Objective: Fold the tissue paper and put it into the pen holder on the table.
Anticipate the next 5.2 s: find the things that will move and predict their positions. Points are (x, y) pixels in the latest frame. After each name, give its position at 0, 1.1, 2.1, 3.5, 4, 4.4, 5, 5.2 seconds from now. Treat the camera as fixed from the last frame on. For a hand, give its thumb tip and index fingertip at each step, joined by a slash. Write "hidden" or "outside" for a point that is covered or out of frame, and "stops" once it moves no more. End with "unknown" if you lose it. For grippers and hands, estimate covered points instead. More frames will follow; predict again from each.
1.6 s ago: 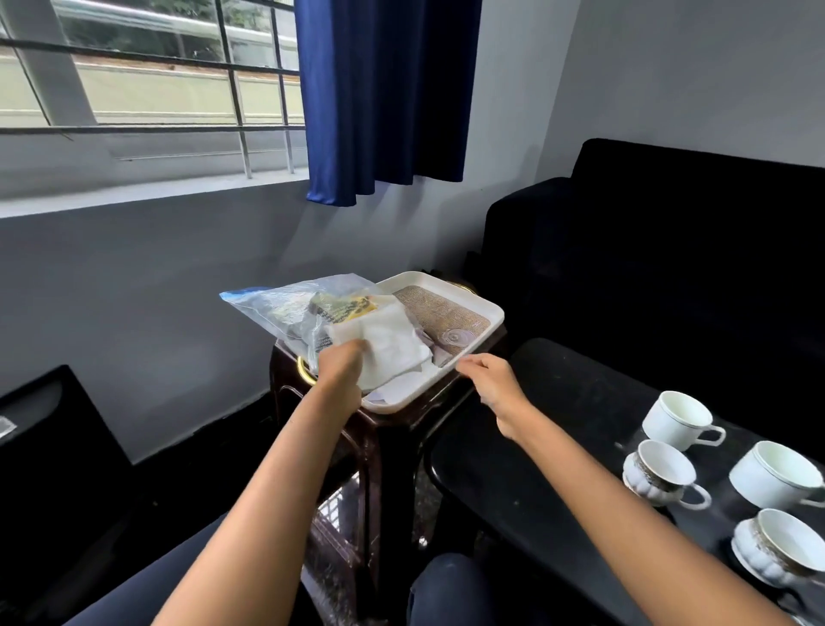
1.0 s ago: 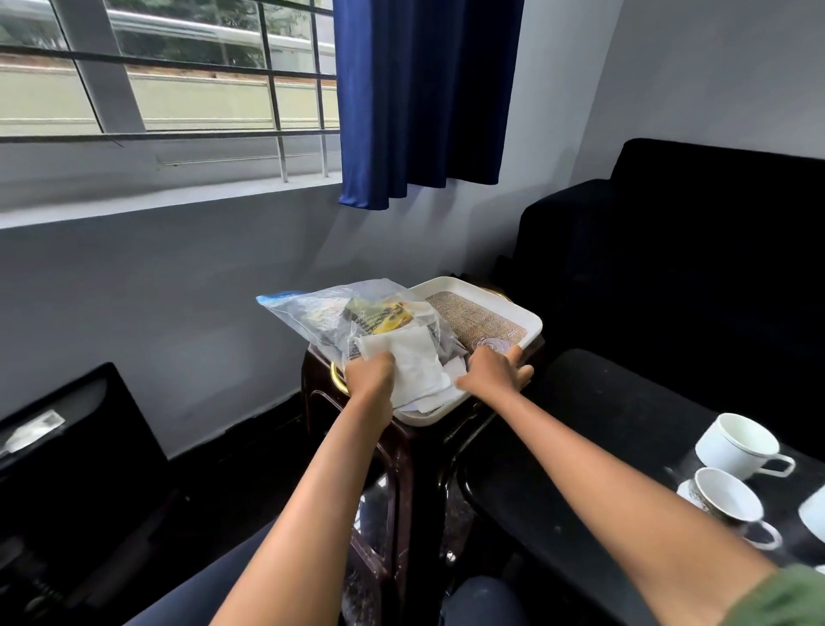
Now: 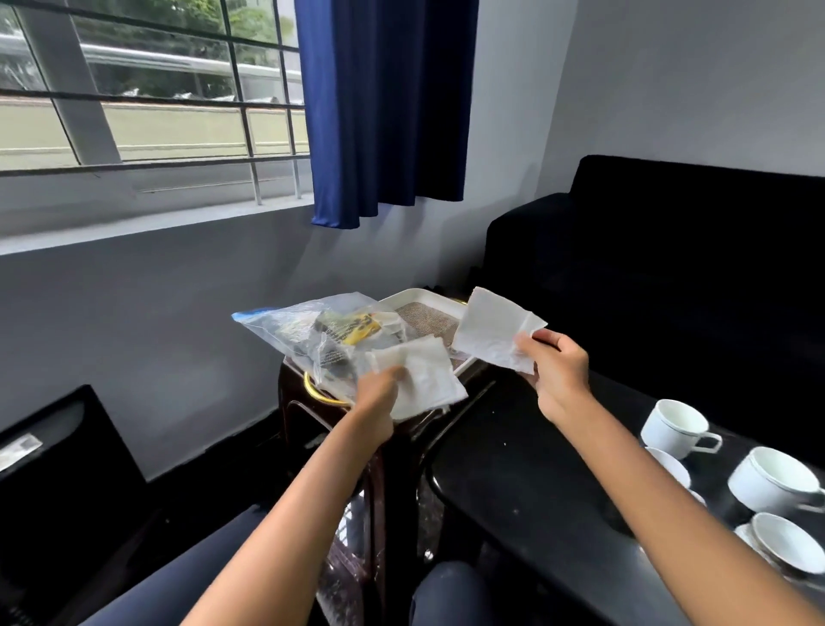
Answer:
white tissue paper: (419, 376) (718, 595) outside outside outside outside outside outside
left hand: (407, 374)/(402, 375) (712, 558)/(718, 567) (747, 609)/(743, 600) (745, 605)/(745, 605) (713, 597)/(727, 603) (710, 600)/(721, 594) (703, 605)/(712, 613) (704, 624)/outside
right hand: (515, 338)/(528, 332) (748, 579)/(759, 593) (795, 625)/(782, 604) (783, 613)/(757, 590) outside/(775, 597) outside/(780, 603) outside outside

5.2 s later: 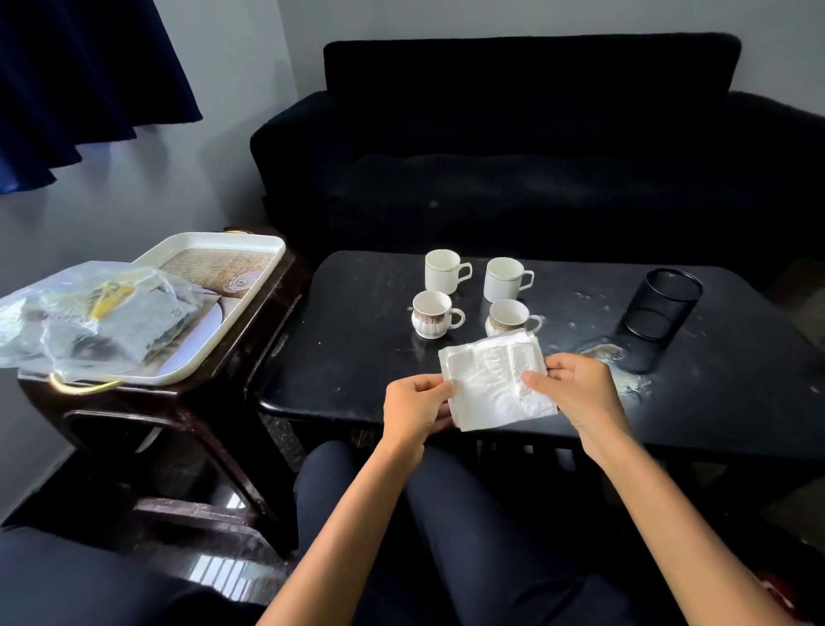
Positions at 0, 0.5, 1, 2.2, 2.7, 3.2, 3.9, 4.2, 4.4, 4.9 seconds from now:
white tissue paper: (498, 381) (567, 344) (683, 269) (666, 287) (669, 285) (619, 275) (585, 265) stops
black mesh pen holder: (661, 305) (661, 305) (661, 305) (661, 307) (662, 304) (615, 296) (580, 282) stops
left hand: (457, 385)/(460, 386) (536, 340)/(541, 340) (650, 265)/(656, 268) (657, 283)/(643, 267) (667, 330)/(652, 300) (617, 318)/(591, 284) (591, 319)/(556, 285) (587, 314)/(554, 280) (582, 315)/(550, 281) (577, 315)/(545, 281)
right hand: (523, 376)/(524, 372) (592, 337)/(592, 341) (706, 274)/(714, 264) (687, 292)/(694, 288) (685, 322)/(681, 287) (643, 330)/(635, 286) (607, 317)/(606, 270) (602, 315)/(604, 267) (596, 313)/(602, 264) (594, 315)/(599, 264)

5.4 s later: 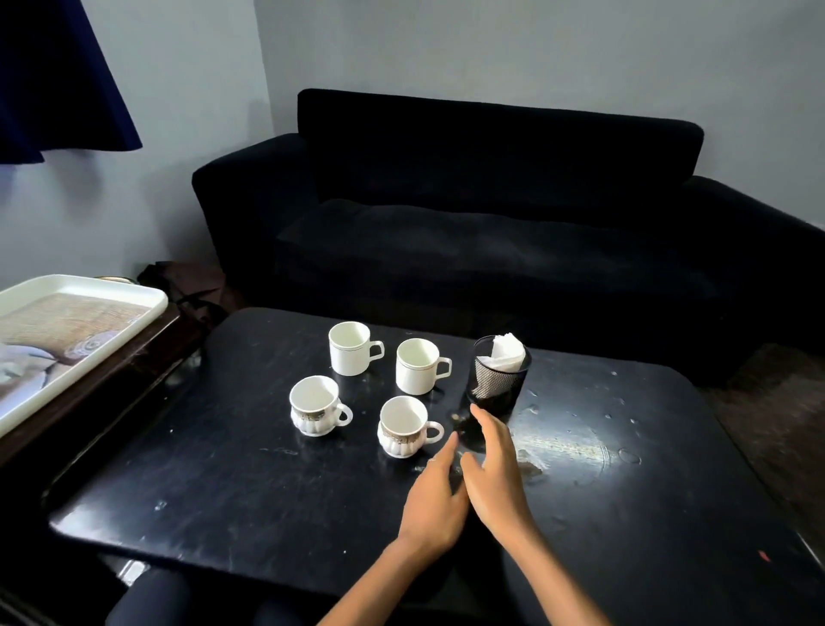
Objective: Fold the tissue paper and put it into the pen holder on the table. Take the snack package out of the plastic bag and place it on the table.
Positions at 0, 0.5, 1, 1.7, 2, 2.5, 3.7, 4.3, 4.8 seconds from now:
ribbed patterned teacup: (316, 405) (316, 405) (318, 403) (327, 394) (329, 390) (327, 392) stops
ribbed patterned teacup: (404, 426) (404, 426) (400, 420) (400, 410) (400, 407) (398, 407) (386, 410) stops
clear zip bag with blue seal: (21, 374) (21, 374) (21, 374) (21, 374) (21, 374) (21, 374) (21, 374) (48, 378) (78, 373)
left hand: (469, 476)/(455, 427) (342, 477)/(307, 422) (330, 450)/(288, 403) (337, 405)/(302, 401) (338, 399)/(301, 396) (350, 427)/(302, 402) outside outside outside
right hand: (471, 457)/(470, 406) (389, 495)/(398, 429) (380, 491)/(401, 423) (380, 482)/(398, 413) (380, 477)/(398, 411) (376, 485)/(395, 414) outside outside outside

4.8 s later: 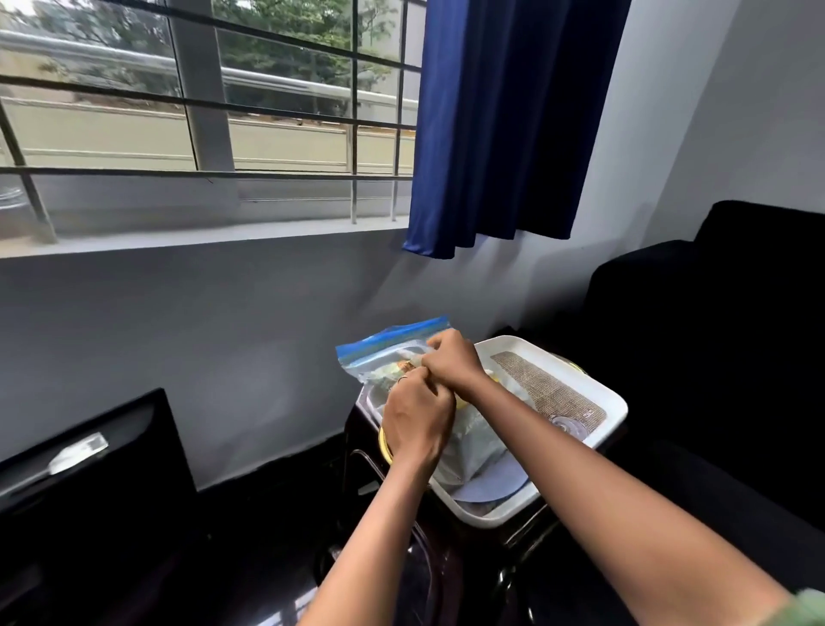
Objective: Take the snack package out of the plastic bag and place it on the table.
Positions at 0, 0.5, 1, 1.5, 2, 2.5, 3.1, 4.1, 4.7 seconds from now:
clear zip bag with blue seal: (445, 400) (459, 391) (477, 388) (493, 373) (494, 397) (501, 402) (470, 414) (459, 413) (458, 411)
orange and maroon snack packet: hidden hidden hidden hidden hidden (493, 437) hidden (476, 439) (469, 446)
yellow snack packet: hidden (471, 398) (510, 408) hidden hidden hidden hidden (522, 401) (513, 398)
left hand: (432, 377)/(438, 384) (410, 346)/(386, 322) (434, 320)/(433, 318) (497, 295)/(507, 293) (532, 375)/(535, 380) (559, 383)/(536, 396) (600, 419)/(592, 423) (631, 430)/(625, 431) (611, 418)/(606, 424)
right hand: (432, 362)/(422, 362) (453, 327)/(450, 328) (497, 344)/(492, 356) (518, 287)/(505, 298) (558, 372)/(554, 368) (572, 400)/(568, 418) (600, 420)/(590, 432) (633, 449)/(644, 452) (626, 454)/(637, 455)

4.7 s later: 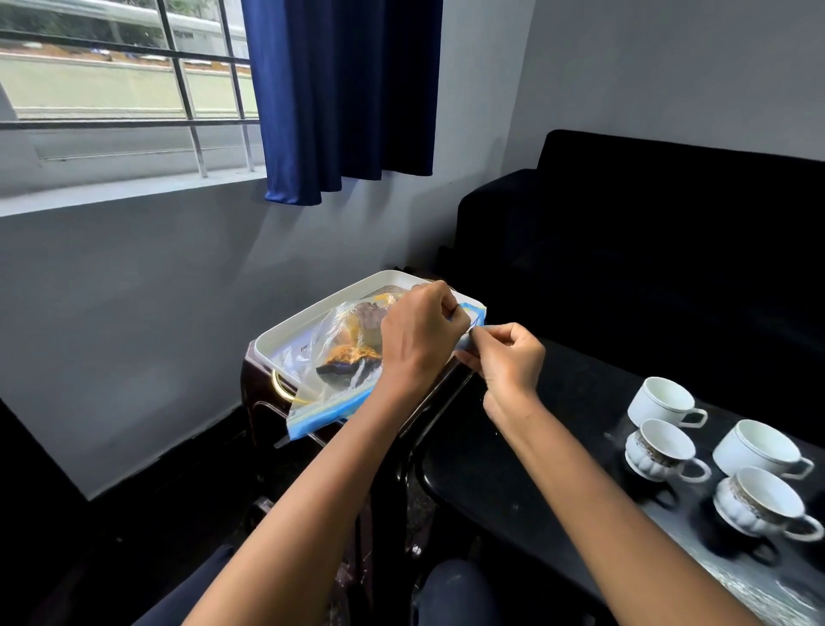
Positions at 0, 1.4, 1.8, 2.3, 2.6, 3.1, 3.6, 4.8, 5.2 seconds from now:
clear zip bag with blue seal: (358, 351) (367, 344) (371, 339) (370, 339) (378, 339) (385, 337) (393, 336) (415, 335) (412, 342)
orange and maroon snack packet: (348, 361) (354, 348) hidden hidden hidden hidden hidden (395, 349) (396, 351)
left hand: (454, 311)/(451, 316) (442, 318)/(444, 324) (428, 304)/(435, 310) (452, 341)/(438, 339) (421, 332)/(427, 338) (415, 313)/(426, 313) (422, 333)/(418, 334) (346, 316)/(338, 327) (361, 316)/(364, 337)
right hand: (469, 336)/(476, 335) (464, 330)/(462, 329) (458, 325)/(462, 338) (451, 339)/(448, 336) (454, 346)/(457, 341) (430, 345)/(432, 358) (458, 352)/(462, 350) (458, 349)/(459, 356) (427, 350)/(425, 360)

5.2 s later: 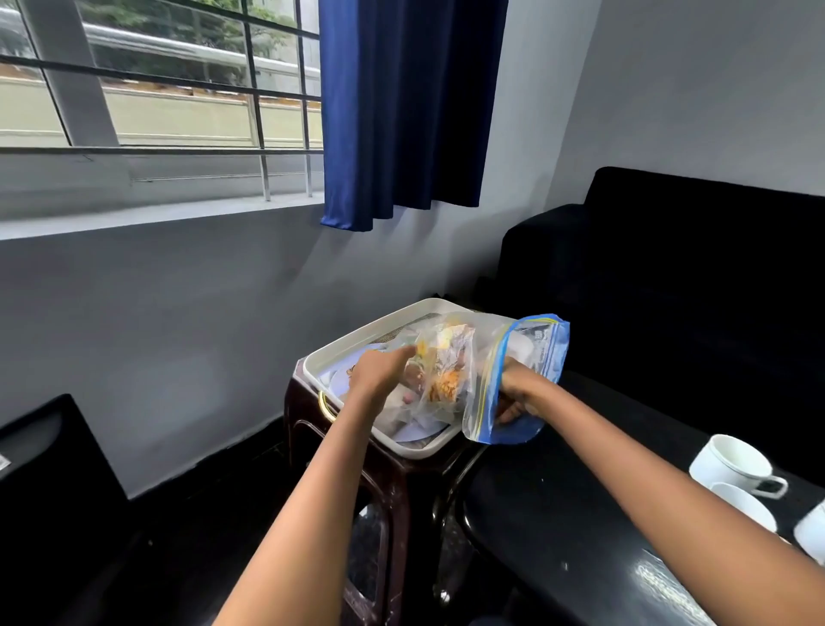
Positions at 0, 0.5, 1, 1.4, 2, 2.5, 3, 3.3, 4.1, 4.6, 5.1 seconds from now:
clear zip bag with blue seal: (462, 376) (464, 375) (460, 354) (440, 336) (387, 337) (363, 339) (384, 355) (388, 359) (413, 363) (418, 353) (359, 321)
orange and maroon snack packet: (445, 383) (464, 393) (478, 379) (488, 348) (512, 334) (484, 340) (488, 345) (492, 339) (508, 335) (508, 335) hidden
yellow snack packet: (441, 343) (450, 342) (449, 322) (436, 304) (389, 306) (365, 316) (389, 334) (393, 336) (429, 345) (451, 322) (482, 326)
left hand: (412, 345)/(412, 366) (410, 332)/(397, 353) (412, 343)/(410, 351) (386, 326)/(390, 331) (333, 319)/(337, 321) (310, 325)/(322, 320) (334, 331)/(344, 328) (341, 332)/(352, 331) (362, 334)/(374, 338) (370, 337)/(372, 341) (305, 332)/(321, 322)
right hand: (477, 385)/(475, 396) (474, 386)/(472, 379) (490, 363)/(482, 350) (502, 343)/(518, 318) (508, 324)/(530, 321) (481, 330)/(501, 327) (472, 363)/(470, 350) (485, 365)/(477, 342) (419, 373)/(410, 352) (482, 324)/(462, 331) (475, 316)/(493, 319)

